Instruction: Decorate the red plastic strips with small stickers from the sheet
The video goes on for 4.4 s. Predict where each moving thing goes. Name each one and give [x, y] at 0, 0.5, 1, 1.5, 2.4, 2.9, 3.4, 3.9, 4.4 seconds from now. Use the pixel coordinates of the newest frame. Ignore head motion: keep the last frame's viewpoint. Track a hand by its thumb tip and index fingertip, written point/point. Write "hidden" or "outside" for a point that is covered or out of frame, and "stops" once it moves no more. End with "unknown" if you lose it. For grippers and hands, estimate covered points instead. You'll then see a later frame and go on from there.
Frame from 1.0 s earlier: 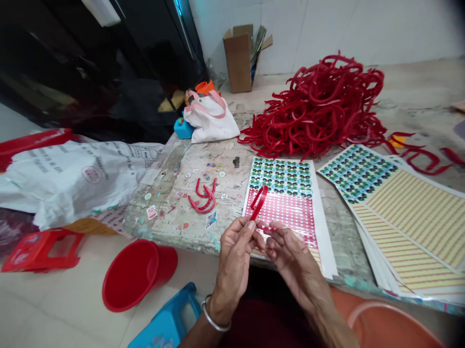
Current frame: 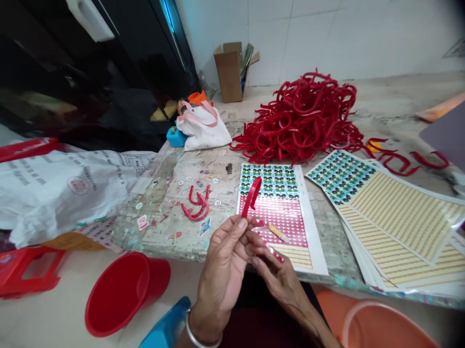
curved red plastic strip: [251, 195] [250, 191] [255, 202] [260, 214] [259, 215] [260, 215] [260, 216] [260, 220] [261, 221]
red polka-dot sticker strip: [272, 249] [263, 214] [279, 215] [274, 211] [275, 194] [275, 193] [302, 212] [293, 208] [282, 204]
left hand: [247, 223]/[247, 221] [249, 219]/[250, 219] [253, 222]/[257, 223] [262, 229]/[271, 233] [264, 230]/[271, 234] [263, 229]/[268, 237] [262, 228]/[266, 237] [263, 230]/[268, 241] [264, 233]/[269, 244]
right hand: [255, 259]/[250, 246] [278, 223]/[259, 218] [285, 212]/[283, 215] [270, 219]/[267, 222] [268, 221]/[266, 220] [267, 222]/[264, 220] [273, 220]/[266, 220] [272, 220]/[265, 218] [274, 213]/[268, 212]

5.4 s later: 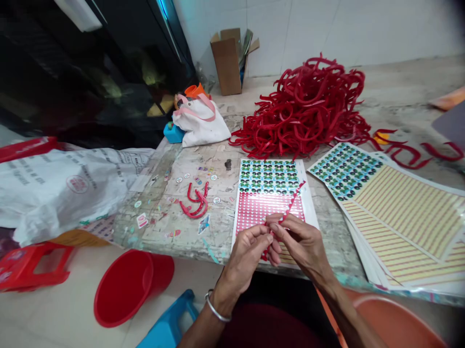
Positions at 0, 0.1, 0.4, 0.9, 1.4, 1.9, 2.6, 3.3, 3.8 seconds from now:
curved red plastic strip: [267, 232] [268, 232] [267, 227] [266, 225] [265, 224] [273, 225] [274, 224] [275, 227] [277, 229]
red polka-dot sticker strip: [290, 206] [292, 205] [284, 204] [282, 203] [279, 207] [277, 213] [277, 221] [280, 225] [281, 228]
left hand: [275, 232]/[283, 242] [276, 234]/[282, 244] [273, 237]/[278, 243] [271, 237]/[273, 246] [271, 234]/[274, 244] [275, 245]/[281, 243] [277, 243]/[284, 248] [275, 243]/[279, 253] [275, 245]/[279, 249]
right hand: [275, 228]/[269, 231] [275, 226]/[269, 227] [275, 221]/[271, 216] [274, 221]/[269, 218] [271, 228]/[268, 219] [273, 237]/[266, 210] [270, 237]/[267, 215] [273, 236]/[272, 215] [275, 239]/[273, 216]

